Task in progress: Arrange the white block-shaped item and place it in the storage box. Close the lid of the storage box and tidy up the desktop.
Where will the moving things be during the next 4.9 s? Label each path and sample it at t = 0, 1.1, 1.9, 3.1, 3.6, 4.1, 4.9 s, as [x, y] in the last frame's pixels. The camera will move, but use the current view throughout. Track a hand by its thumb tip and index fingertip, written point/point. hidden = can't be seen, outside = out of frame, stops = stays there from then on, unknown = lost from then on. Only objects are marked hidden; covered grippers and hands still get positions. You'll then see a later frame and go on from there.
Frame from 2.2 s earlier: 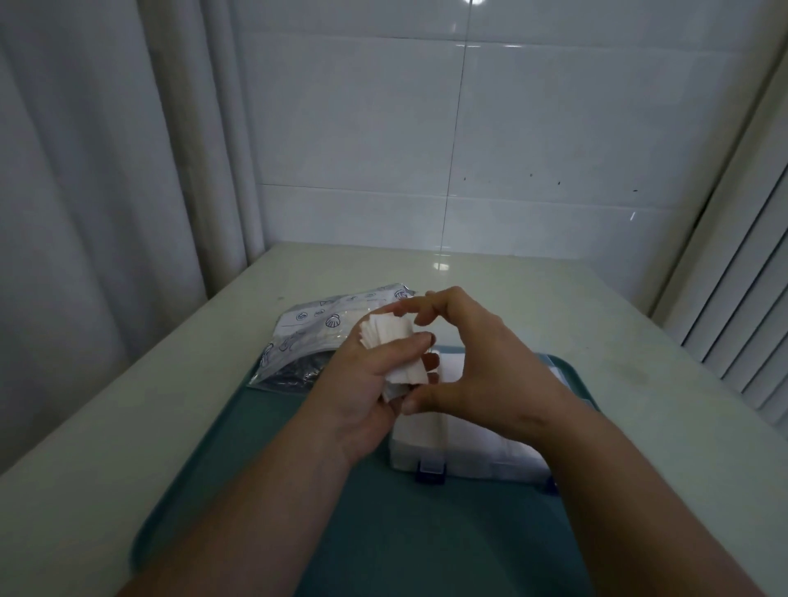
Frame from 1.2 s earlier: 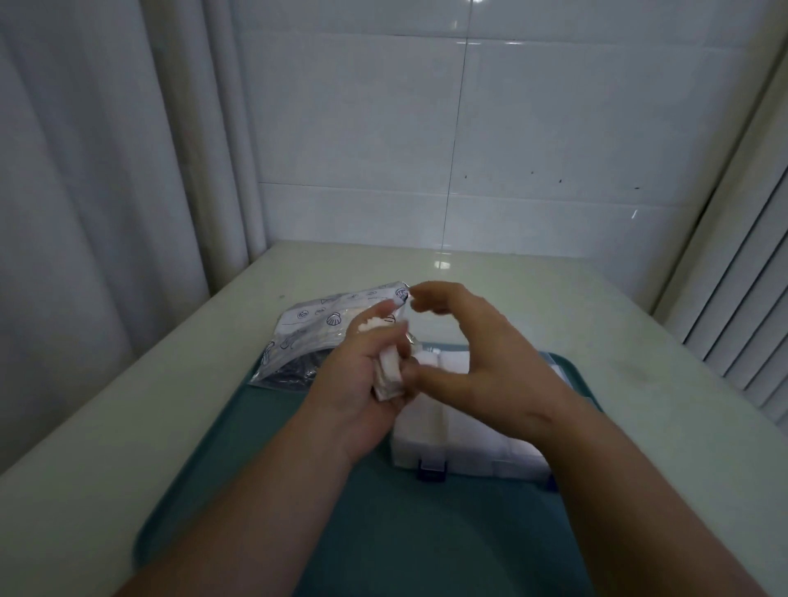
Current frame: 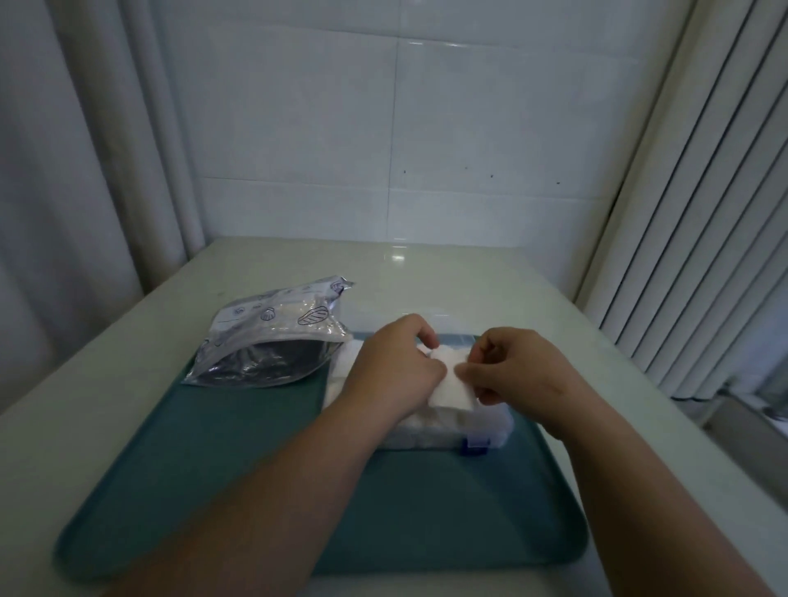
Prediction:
stack of white cotton pads: [451, 379] [440, 410] [399, 376] stops
clear plastic storage box with blue latches: [421, 406] [421, 406] [411, 392] [405, 397] [406, 398] [382, 378] [391, 379]
left hand: [438, 361]/[440, 345] [435, 405]/[434, 382] [324, 348]/[342, 342] [318, 362]/[319, 314] [325, 356]/[327, 309] [288, 342]/[311, 337] [401, 406]/[398, 370]
right hand: [459, 368]/[469, 370] [448, 409]/[439, 399] [472, 346]/[478, 352] [474, 353]/[479, 322] [475, 355]/[467, 336] [457, 326]/[446, 340] [430, 356]/[442, 330]

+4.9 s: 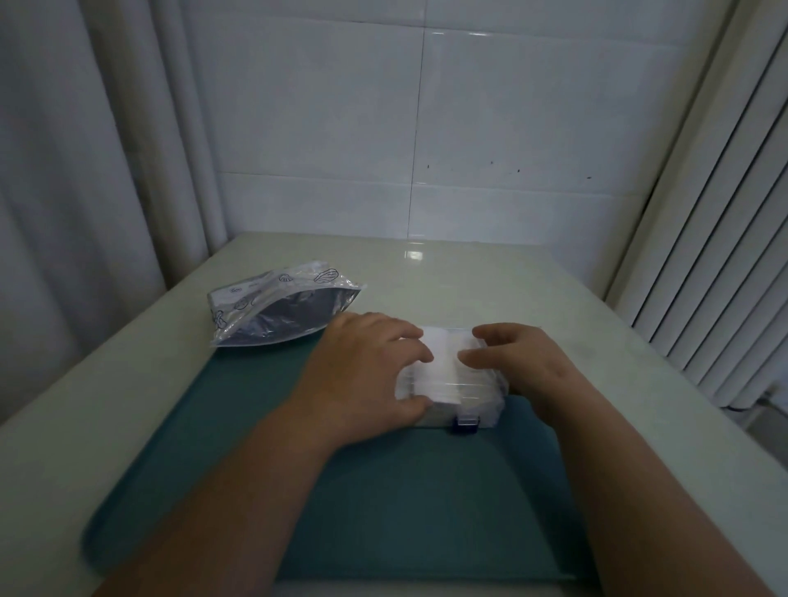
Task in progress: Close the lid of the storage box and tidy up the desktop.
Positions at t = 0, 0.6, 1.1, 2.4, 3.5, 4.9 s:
stack of white cotton pads: [437, 382] [437, 382] [437, 382] [437, 382] [437, 382] [431, 358]
clear plastic storage box with blue latches: [419, 377] [418, 375] [407, 374] [409, 360] stops
left hand: [432, 406]/[427, 368] [446, 391]/[434, 354] [346, 367]/[345, 347] [397, 409]/[369, 359] [379, 376]/[370, 342] [332, 361]/[345, 344]
right hand: [459, 354]/[471, 327] [455, 356]/[466, 329] [460, 362]/[467, 336] [437, 410]/[462, 341] [449, 383]/[453, 340] [438, 367]/[438, 355]

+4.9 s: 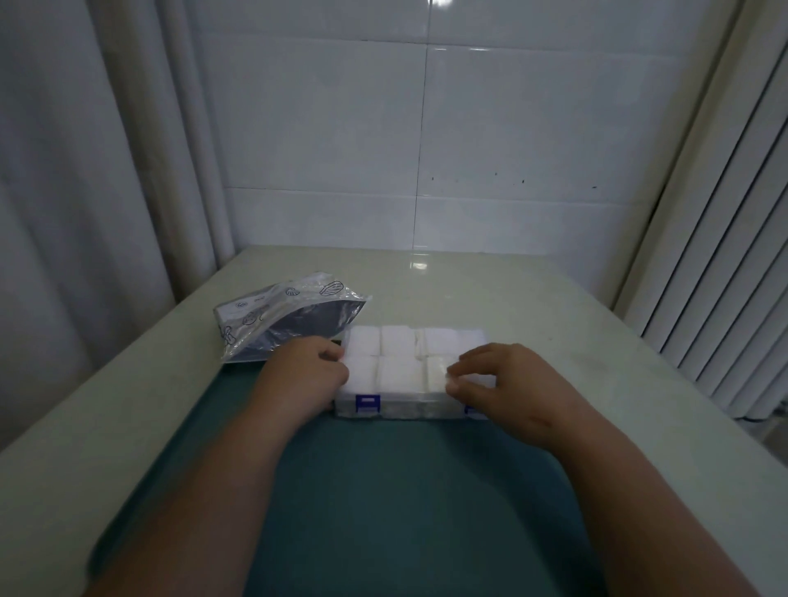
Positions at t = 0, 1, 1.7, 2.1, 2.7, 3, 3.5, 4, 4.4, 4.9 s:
clear plastic storage box with blue latches: [414, 370] [440, 367] [446, 373] stops
silver foil zip bag: [289, 316] [295, 313] [373, 277] [415, 311] [418, 358] [410, 341] [419, 335] [399, 316] stops
left hand: [339, 377]/[351, 359] [292, 357]/[276, 328] [296, 311]/[302, 302] [314, 307]/[319, 307] [328, 295]/[298, 278] [336, 313]/[342, 300] [352, 339]/[355, 314] [336, 326]/[332, 288] [324, 337]/[327, 284] [310, 359]/[331, 285]
right hand: [446, 382]/[446, 369] [455, 358]/[457, 348] [461, 332]/[483, 277] [490, 297]/[488, 286] [509, 283]/[514, 291] [479, 298]/[475, 319] [493, 300]/[502, 306] [478, 332]/[473, 315] [490, 327]/[492, 323] [487, 348]/[483, 300]

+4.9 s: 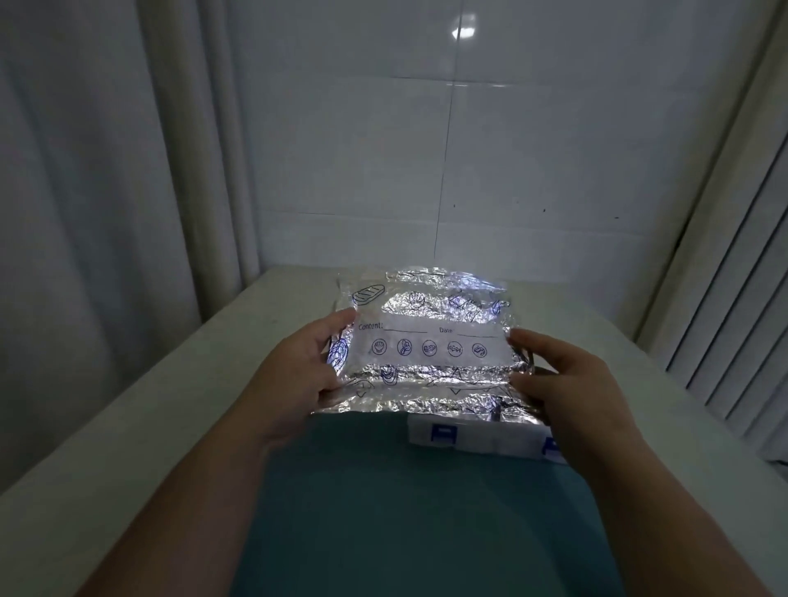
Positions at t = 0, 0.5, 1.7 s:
silver foil zip bag: [426, 343] [388, 340] [314, 387]
left hand: [336, 383]/[359, 312] [299, 362]/[316, 306] [236, 407]/[251, 395]
right hand: [512, 381]/[508, 332] [476, 374]/[474, 339] [376, 408]/[375, 399]

